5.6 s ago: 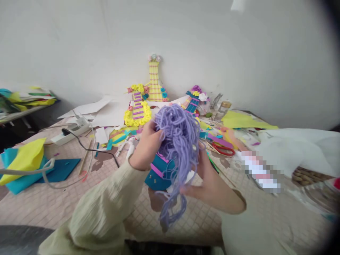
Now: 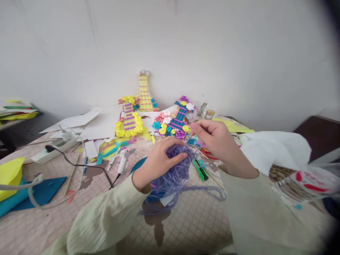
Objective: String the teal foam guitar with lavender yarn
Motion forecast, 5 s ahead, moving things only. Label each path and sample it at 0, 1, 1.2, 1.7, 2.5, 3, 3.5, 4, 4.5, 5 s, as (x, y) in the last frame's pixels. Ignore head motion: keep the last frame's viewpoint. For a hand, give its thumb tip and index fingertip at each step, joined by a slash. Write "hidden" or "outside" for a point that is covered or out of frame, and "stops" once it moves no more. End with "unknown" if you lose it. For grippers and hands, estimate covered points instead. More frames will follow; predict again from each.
tangled lavender yarn bundle: (173, 170) (174, 142) (167, 146) (178, 163) (180, 156) (181, 151) (165, 165) (158, 164) (175, 139) (182, 157)
left hand: (186, 153)/(186, 145) (152, 124)/(152, 130) (152, 123)/(154, 130) (183, 146)/(184, 148) (161, 130)/(161, 127) (176, 148)/(177, 146) (171, 139)/(173, 138) (156, 124)/(157, 130) (159, 137)/(162, 122) (169, 143)/(171, 142)
right hand: (189, 125)/(192, 137) (213, 111)/(213, 124) (201, 117)/(199, 128) (188, 124)/(186, 133) (191, 124)/(190, 135) (211, 116)/(209, 128) (185, 128)/(186, 135) (157, 156)/(161, 146) (181, 138)/(180, 129) (183, 150)/(177, 145)

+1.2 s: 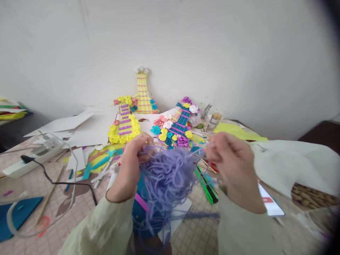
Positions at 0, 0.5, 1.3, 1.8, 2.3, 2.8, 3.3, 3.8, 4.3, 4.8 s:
tangled lavender yarn bundle: (169, 176) (186, 204) (189, 197) (189, 181) (166, 204) (156, 199) (180, 162) (192, 195) (189, 204) (187, 155)
left hand: (148, 138)/(151, 148) (193, 173)/(193, 174) (161, 148)/(161, 142) (182, 172)/(183, 169) (175, 160)/(177, 159) (155, 139)/(155, 146) (157, 166)/(163, 140) (173, 170)/(175, 165) (162, 147)/(163, 161) (181, 168)/(171, 183)
right hand: (222, 134)/(217, 150) (200, 143)/(197, 155) (205, 145)/(203, 159) (237, 133)/(234, 152) (195, 146)/(196, 155) (155, 184)/(160, 167) (189, 158)/(188, 148) (191, 179)/(183, 173) (192, 191)/(183, 172) (195, 152)/(190, 148)

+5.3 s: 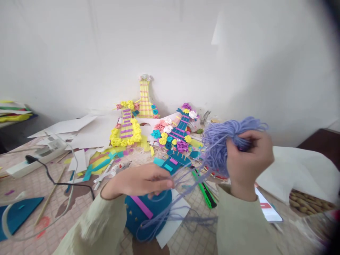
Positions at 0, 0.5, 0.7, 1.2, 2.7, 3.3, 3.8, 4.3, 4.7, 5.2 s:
tangled lavender yarn bundle: (228, 145) (195, 149) (191, 149) (175, 168) (181, 186) (176, 189) (171, 179) (172, 186) (174, 187) (174, 183)
left hand: (175, 184)/(178, 192) (183, 184)/(193, 179) (185, 175)/(191, 164) (173, 150)/(170, 154) (181, 170)/(181, 173) (177, 171)/(180, 171) (170, 162)/(172, 158) (174, 161)/(171, 168) (176, 163)/(171, 167) (168, 156)/(168, 161)
right hand: (231, 139)/(237, 139) (204, 145)/(203, 148) (197, 148)/(194, 150) (183, 177)/(180, 175) (192, 154)/(191, 155) (190, 163)/(183, 159) (192, 146)/(195, 153) (181, 162)/(182, 152) (190, 156)/(189, 154) (191, 147)/(195, 153)

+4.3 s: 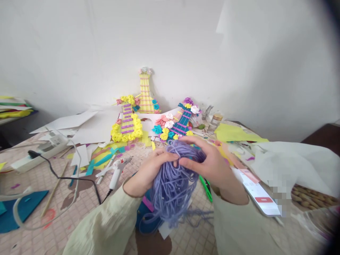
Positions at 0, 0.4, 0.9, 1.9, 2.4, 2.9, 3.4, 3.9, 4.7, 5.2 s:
tangled lavender yarn bundle: (174, 181) (176, 181) (176, 178) (164, 173) (161, 175) (156, 167) (167, 175) (185, 173) (197, 175) (193, 173)
left hand: (176, 156)/(173, 162) (178, 157)/(173, 162) (170, 151)/(170, 156) unknown
right hand: (183, 157)/(184, 147) (193, 151)/(192, 149) (194, 141)/(198, 148) (187, 155)/(188, 156) (185, 157)/(186, 158) unknown

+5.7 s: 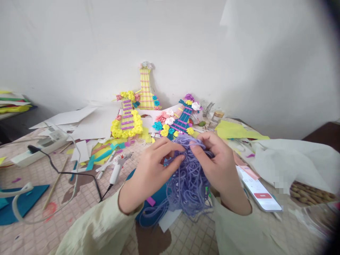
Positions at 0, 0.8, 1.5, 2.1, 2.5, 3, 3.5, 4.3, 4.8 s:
tangled lavender yarn bundle: (188, 175) (186, 173) (182, 173) (191, 165) (178, 173) (191, 169) (184, 171) (178, 175) (178, 174)
left hand: (182, 155)/(185, 153) (177, 153)/(182, 150) (178, 153)/(181, 153) (174, 156)/(178, 159) (172, 150)/(174, 153) (175, 152)/(177, 147) (176, 149)/(178, 153) (174, 146)/(175, 150) (175, 145)/(175, 152)
right hand: (193, 144)/(195, 147) (193, 145)/(194, 134) (187, 150)/(188, 136) (203, 141)/(204, 125) (188, 150)/(185, 134) (203, 137)/(204, 125) (196, 142)/(195, 129) (194, 143)/(190, 129) (190, 143)/(190, 130)

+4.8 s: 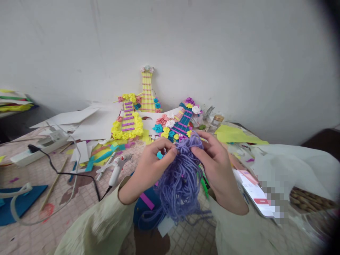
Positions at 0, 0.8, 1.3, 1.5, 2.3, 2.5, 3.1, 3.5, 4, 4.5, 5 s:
tangled lavender yarn bundle: (180, 177) (184, 179) (179, 177) (180, 176) (181, 175) (181, 178) (180, 178) (183, 177) (183, 179) (184, 177) (174, 189)
left hand: (176, 148)/(176, 155) (177, 152)/(175, 159) (179, 150)/(177, 156) (176, 149)/(174, 155) (174, 146)/(172, 150) (180, 155)/(183, 152) (178, 156)/(178, 158) (181, 156)/(182, 155) (180, 156)/(179, 159) (177, 150)/(172, 159) (180, 154)/(178, 159)
right hand: (191, 146)/(192, 134) (192, 149)/(194, 135) (188, 150)/(190, 137) (192, 148)/(196, 132) (193, 151)/(196, 134) (189, 153)/(191, 136) (188, 157)/(187, 137) (190, 155)/(188, 137) (193, 155)/(190, 137) (194, 150)/(197, 138) (186, 159)/(181, 153)

